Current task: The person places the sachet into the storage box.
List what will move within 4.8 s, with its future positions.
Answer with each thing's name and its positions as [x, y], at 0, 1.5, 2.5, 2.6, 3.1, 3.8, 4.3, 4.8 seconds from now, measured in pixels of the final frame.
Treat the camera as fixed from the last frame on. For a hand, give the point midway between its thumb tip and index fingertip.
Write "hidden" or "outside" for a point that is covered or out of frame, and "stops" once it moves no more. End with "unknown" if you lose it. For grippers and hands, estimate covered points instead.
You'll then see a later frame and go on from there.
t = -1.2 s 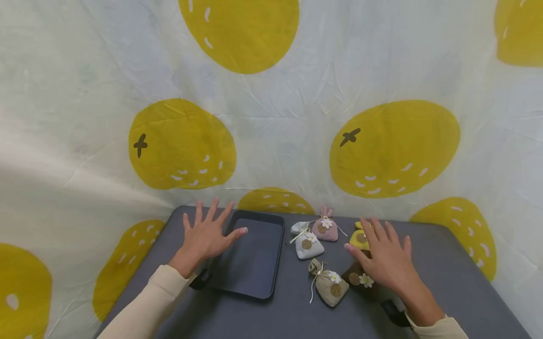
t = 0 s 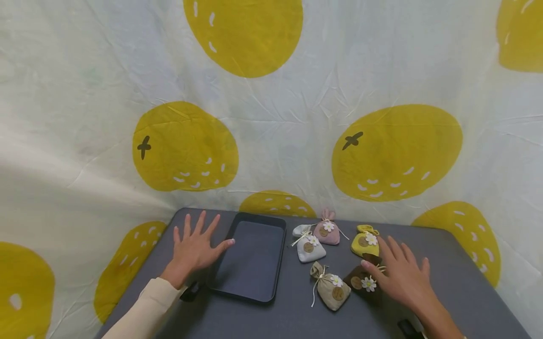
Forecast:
dark brown sachet: [362, 280] [362, 280] [361, 274] [361, 274] [361, 268] [338, 249] [321, 242] [306, 236]
right hand: [376, 250] [377, 274] [373, 277] [373, 276] [375, 268] [349, 252] [334, 244] [318, 237]

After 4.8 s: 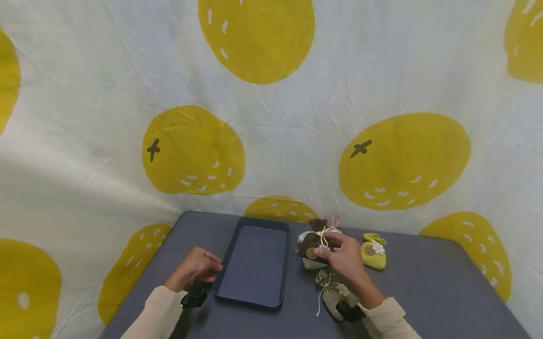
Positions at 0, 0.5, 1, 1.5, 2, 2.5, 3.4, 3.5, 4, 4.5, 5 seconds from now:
dark brown sachet: [313, 243] [299, 235] [289, 232] [280, 227] [275, 225] [270, 222] [262, 216] [260, 214] [256, 216] [254, 219] [250, 219]
right hand: [324, 244] [310, 236] [301, 232] [291, 228] [285, 226] [280, 223] [270, 217] [268, 217] [264, 218] [262, 222] [258, 222]

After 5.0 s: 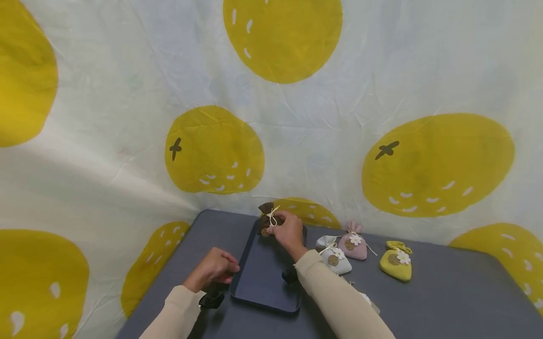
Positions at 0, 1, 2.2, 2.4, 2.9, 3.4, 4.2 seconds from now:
beige sachet: [370, 304] [370, 304] [370, 304] [370, 304] [365, 309] [365, 302] [352, 273]
right hand: [275, 223] [283, 223] [351, 264] [360, 280] [368, 311] [368, 306] [358, 282]

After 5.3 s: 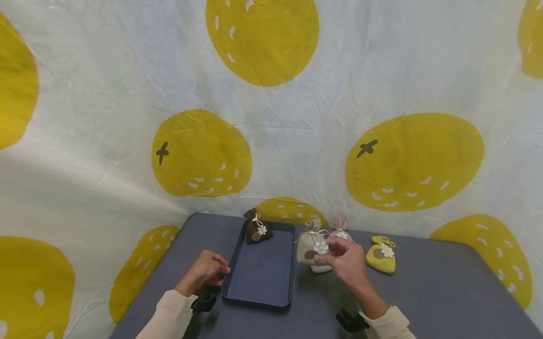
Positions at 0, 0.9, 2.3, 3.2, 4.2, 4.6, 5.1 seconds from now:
beige sachet: [311, 246] [300, 233] [293, 221] [291, 222] [289, 220] stops
right hand: [324, 252] [312, 240] [304, 228] [302, 228] [298, 227] stops

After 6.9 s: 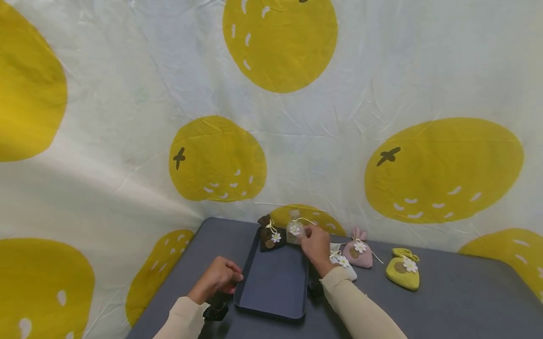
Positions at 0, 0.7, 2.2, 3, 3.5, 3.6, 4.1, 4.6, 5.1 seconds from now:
yellow sachet: [403, 271] [403, 271] [398, 266] [387, 255] [375, 253] [372, 252] [361, 250] [350, 248] [341, 247]
right hand: [308, 235] [376, 238] [418, 265] [403, 255] [391, 253] [389, 253] [375, 251] [364, 247] [353, 246]

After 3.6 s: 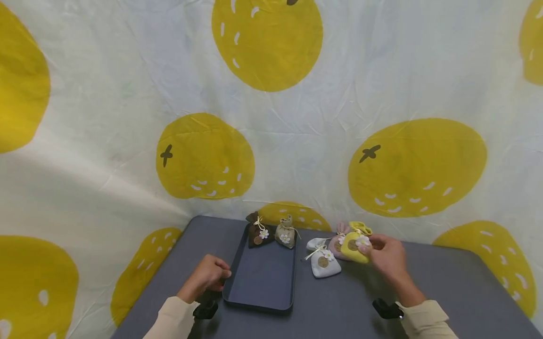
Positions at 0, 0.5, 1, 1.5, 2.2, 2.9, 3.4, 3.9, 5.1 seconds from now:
yellow sachet: [356, 245] [345, 243] [335, 241] [326, 240] [308, 240] [295, 238] [289, 238] [281, 239] [266, 235]
right hand: [371, 246] [358, 244] [348, 241] [338, 240] [320, 239] [307, 236] [299, 236] [293, 238] [276, 232]

